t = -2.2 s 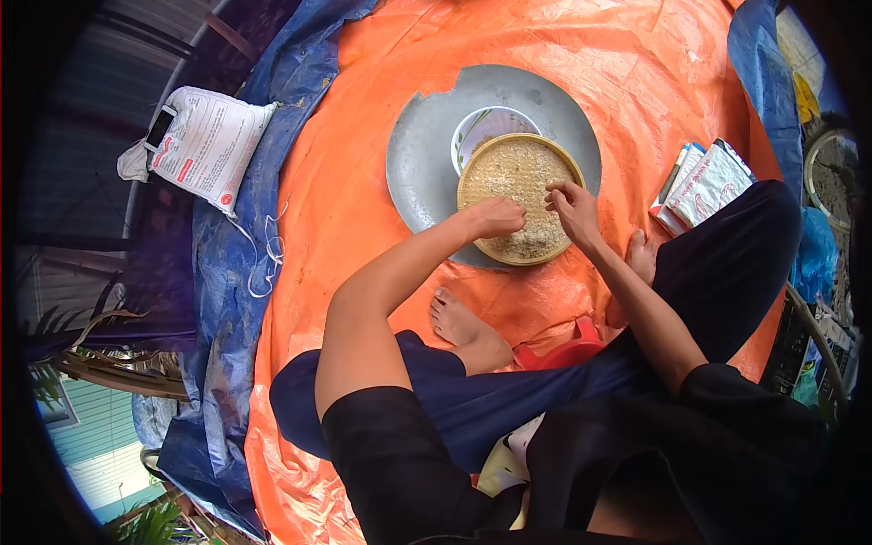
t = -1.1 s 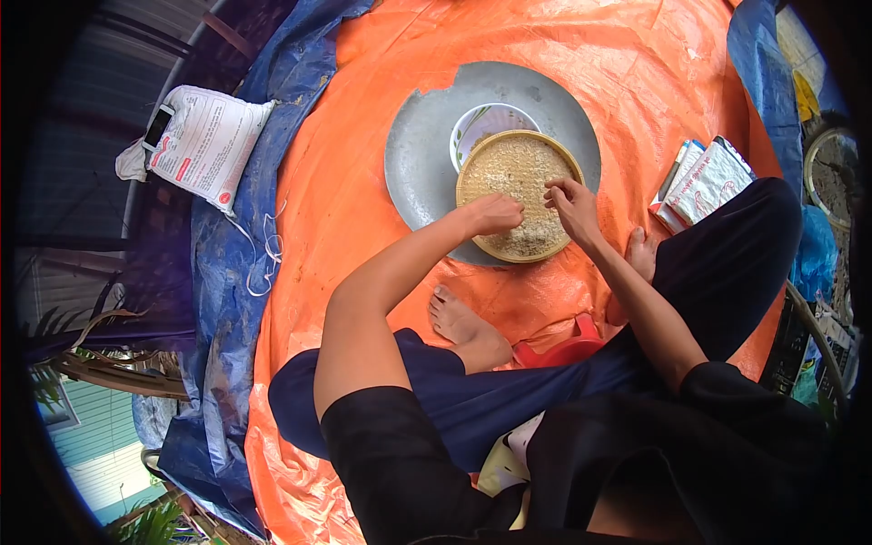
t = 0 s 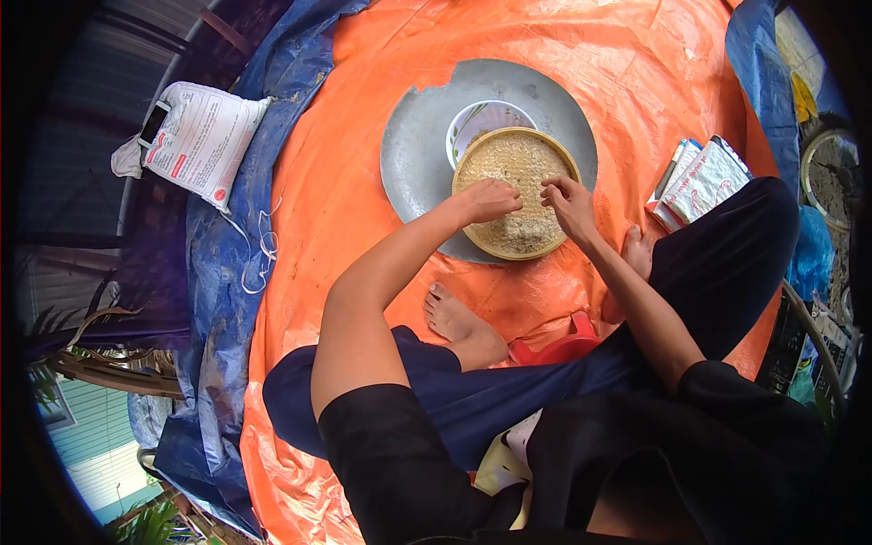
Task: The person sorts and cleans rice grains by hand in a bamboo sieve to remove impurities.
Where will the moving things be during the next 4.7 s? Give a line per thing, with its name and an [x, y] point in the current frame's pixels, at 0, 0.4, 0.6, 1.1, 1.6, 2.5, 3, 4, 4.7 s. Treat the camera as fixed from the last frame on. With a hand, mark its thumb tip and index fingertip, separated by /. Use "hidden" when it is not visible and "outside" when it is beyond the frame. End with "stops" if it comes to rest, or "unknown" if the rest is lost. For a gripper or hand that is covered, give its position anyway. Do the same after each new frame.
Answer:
left hand: [509, 206]/[507, 206] [504, 204]/[507, 204] [503, 203]/[506, 204] [504, 192]/[505, 193] [500, 182]/[511, 186] [498, 173]/[504, 185] [492, 174]/[500, 181] [536, 203]/[535, 208] [532, 208]/[532, 203]

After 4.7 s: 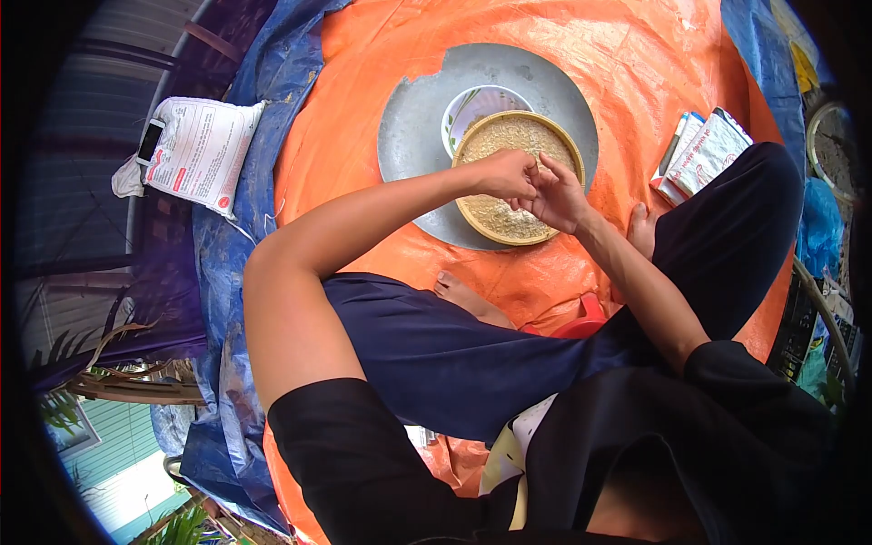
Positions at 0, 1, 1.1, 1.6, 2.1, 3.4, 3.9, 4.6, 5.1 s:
left hand: [531, 194]/[531, 188] [522, 200]/[527, 196] [521, 201]/[525, 197] [519, 200]/[521, 200] [449, 184]/[455, 183] [444, 174]/[450, 177] [446, 175]/[454, 179] [448, 174]/[456, 177] [455, 173]/[461, 175]
right hand: [544, 152]/[513, 172] [544, 154]/[511, 177] [546, 153]/[510, 173] [554, 155]/[517, 169] [552, 159]/[521, 171] [548, 160]/[518, 174] [546, 160]/[517, 174] [544, 162]/[513, 174] [535, 179]/[516, 172]

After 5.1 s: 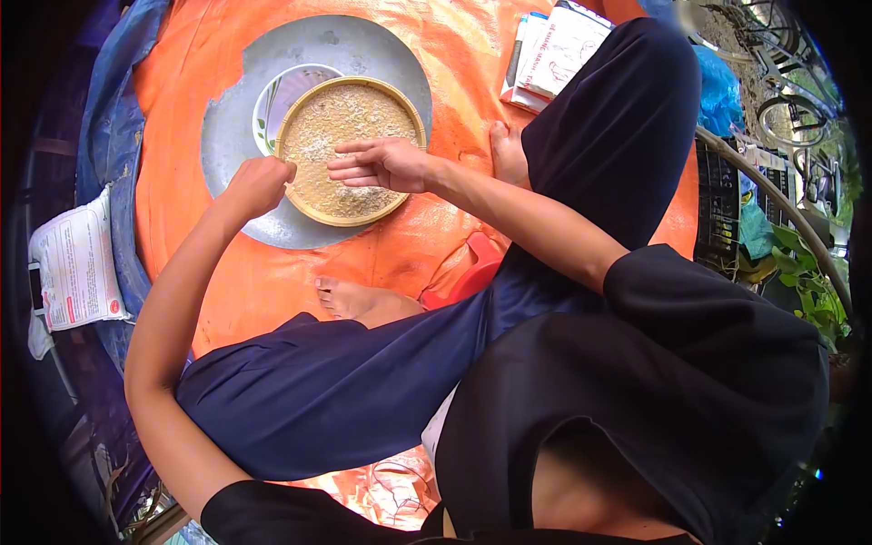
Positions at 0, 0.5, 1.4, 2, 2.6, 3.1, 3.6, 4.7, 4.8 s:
left hand: [276, 182]/[283, 179] [274, 197]/[274, 198] [340, 203]/[331, 200] [339, 197]/[332, 199] [336, 197]/[330, 195] [329, 198]/[330, 193] [329, 194]/[328, 187] [336, 210]/[333, 195] [336, 213]/[335, 198]
right hand: [357, 150]/[338, 150] [366, 170]/[339, 149] [359, 140]/[337, 143] [359, 135]/[334, 142] [362, 137]/[336, 142] [365, 135]/[339, 140] [362, 133]/[341, 145] [369, 152]/[357, 164] [367, 153]/[357, 165]

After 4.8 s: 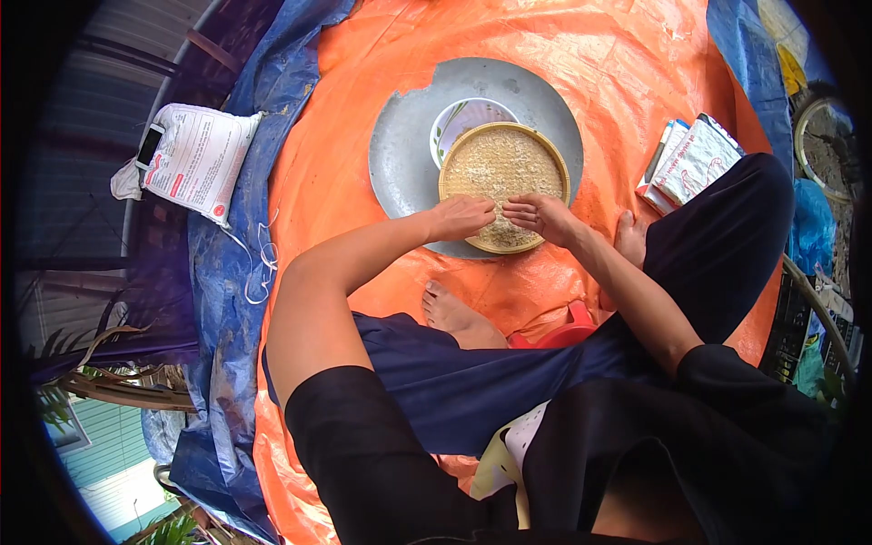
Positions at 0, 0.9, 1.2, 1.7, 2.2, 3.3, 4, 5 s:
right hand: [523, 194]/[510, 200] [519, 193]/[503, 180] stops

